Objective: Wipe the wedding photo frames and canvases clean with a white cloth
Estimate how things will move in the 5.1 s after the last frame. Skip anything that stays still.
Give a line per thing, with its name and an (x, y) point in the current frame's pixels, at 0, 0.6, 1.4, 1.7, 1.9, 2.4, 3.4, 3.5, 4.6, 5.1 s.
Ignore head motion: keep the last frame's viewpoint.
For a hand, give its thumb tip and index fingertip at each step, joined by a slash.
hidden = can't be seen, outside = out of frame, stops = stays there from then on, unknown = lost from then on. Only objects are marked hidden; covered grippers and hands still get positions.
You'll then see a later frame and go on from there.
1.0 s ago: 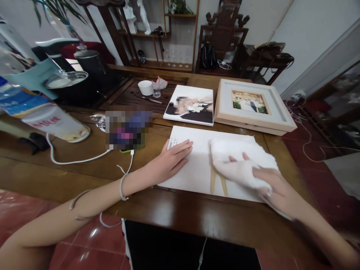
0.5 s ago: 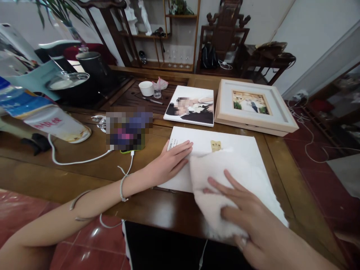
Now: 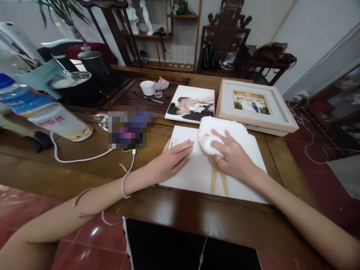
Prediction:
white cloth: (225, 139) (224, 140) (218, 138) (199, 180) (230, 177) (195, 131) (246, 145) (247, 143) (227, 175) (228, 141)
left hand: (187, 159)/(196, 148) (187, 159)/(197, 148) (184, 149)/(191, 133) (178, 140)/(185, 125) (186, 155)/(194, 139) (189, 162)/(198, 150) (188, 161)/(196, 146) stops
right hand: (218, 156)/(210, 154) (215, 158)/(207, 152) (206, 159)/(196, 153) (196, 220)/(181, 212) (235, 204)/(226, 207) (190, 137)/(190, 140) (248, 150)/(240, 148) (248, 150)/(240, 148) (229, 210)/(213, 204) (221, 154)/(212, 153)

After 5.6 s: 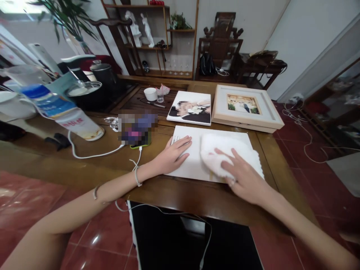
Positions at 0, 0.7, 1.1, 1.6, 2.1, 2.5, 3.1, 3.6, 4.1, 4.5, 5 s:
white cloth: (228, 156) (240, 166) (245, 169) (232, 148) (226, 172) (203, 158) (202, 137) (257, 153) (249, 155) (254, 174) (242, 146)
left hand: (187, 154)/(194, 143) (191, 153)/(195, 145) (192, 157)/(194, 147) (192, 159)/(195, 147) (190, 157)/(195, 148) (179, 153)/(183, 135) (190, 157)/(193, 150) stops
right hand: (227, 176)/(218, 174) (242, 182)/(228, 176) (238, 187)/(225, 180) (220, 157)/(211, 150) (219, 183)/(208, 177) (192, 179)/(183, 174) (189, 142)/(189, 134) (250, 162)/(241, 152) (246, 162)/(235, 152) (250, 189)/(237, 183) (231, 145)/(229, 136)

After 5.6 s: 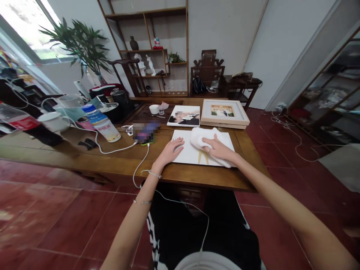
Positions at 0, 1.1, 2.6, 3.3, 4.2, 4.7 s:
white cloth: (209, 143) (199, 147) (191, 134) (229, 158) (227, 147) (229, 156)
right hand: (205, 147)/(201, 148) (190, 159)/(184, 155) (182, 138)/(181, 133) (228, 170)/(222, 165) (222, 155)/(219, 150) (226, 169)/(221, 167)

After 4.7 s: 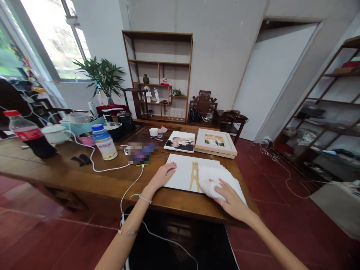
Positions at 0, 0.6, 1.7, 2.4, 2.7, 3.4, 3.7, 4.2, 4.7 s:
white cloth: (218, 183) (215, 165) (195, 185) (196, 182) (204, 163) (194, 171) (191, 161) (203, 160) (219, 183)
right hand: (215, 197)/(211, 194) (199, 168)/(200, 164) (195, 206)/(188, 204) (191, 195)/(186, 194) (192, 169)/(191, 165) (191, 179)/(189, 181) (181, 162)/(181, 157) (196, 163)/(196, 159) (212, 192)/(208, 191)

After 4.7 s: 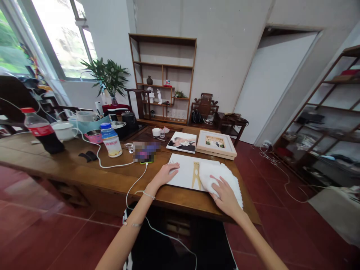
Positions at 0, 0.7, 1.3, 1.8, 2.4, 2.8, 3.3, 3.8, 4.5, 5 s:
white cloth: (219, 182) (217, 177) (215, 164) (211, 170) (205, 179) (204, 164) (200, 183) (201, 168) (193, 163) (196, 169)
left hand: (178, 171)/(181, 168) (178, 171)/(181, 167) (178, 171)/(181, 168) (178, 171)/(181, 168) (178, 171)/(181, 168) (178, 171)/(181, 168) (177, 171)/(181, 168) (178, 171)/(181, 168) (176, 166)/(180, 160) (179, 170)/(183, 166)
right hand: (212, 191)/(209, 189) (210, 187)/(208, 185) (207, 169)/(207, 165) unknown

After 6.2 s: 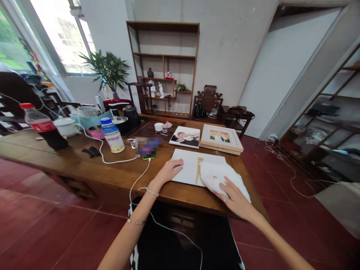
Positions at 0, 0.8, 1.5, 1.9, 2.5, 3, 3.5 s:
white cloth: (223, 180) (218, 167) (211, 162) (202, 178) (200, 170) (201, 160) (197, 167)
left hand: (183, 168)/(185, 165) (183, 168)/(185, 164) (183, 168)/(185, 164) (182, 168)/(186, 164) (182, 168)/(187, 165) (181, 165)/(184, 155) (182, 165)/(184, 157)
right hand: (216, 192)/(215, 191) (212, 176)/(215, 180) (199, 162)/(199, 158) (193, 186)/(194, 188) (189, 180)/(187, 179) (189, 167)/(189, 162) (192, 179)/(194, 181)

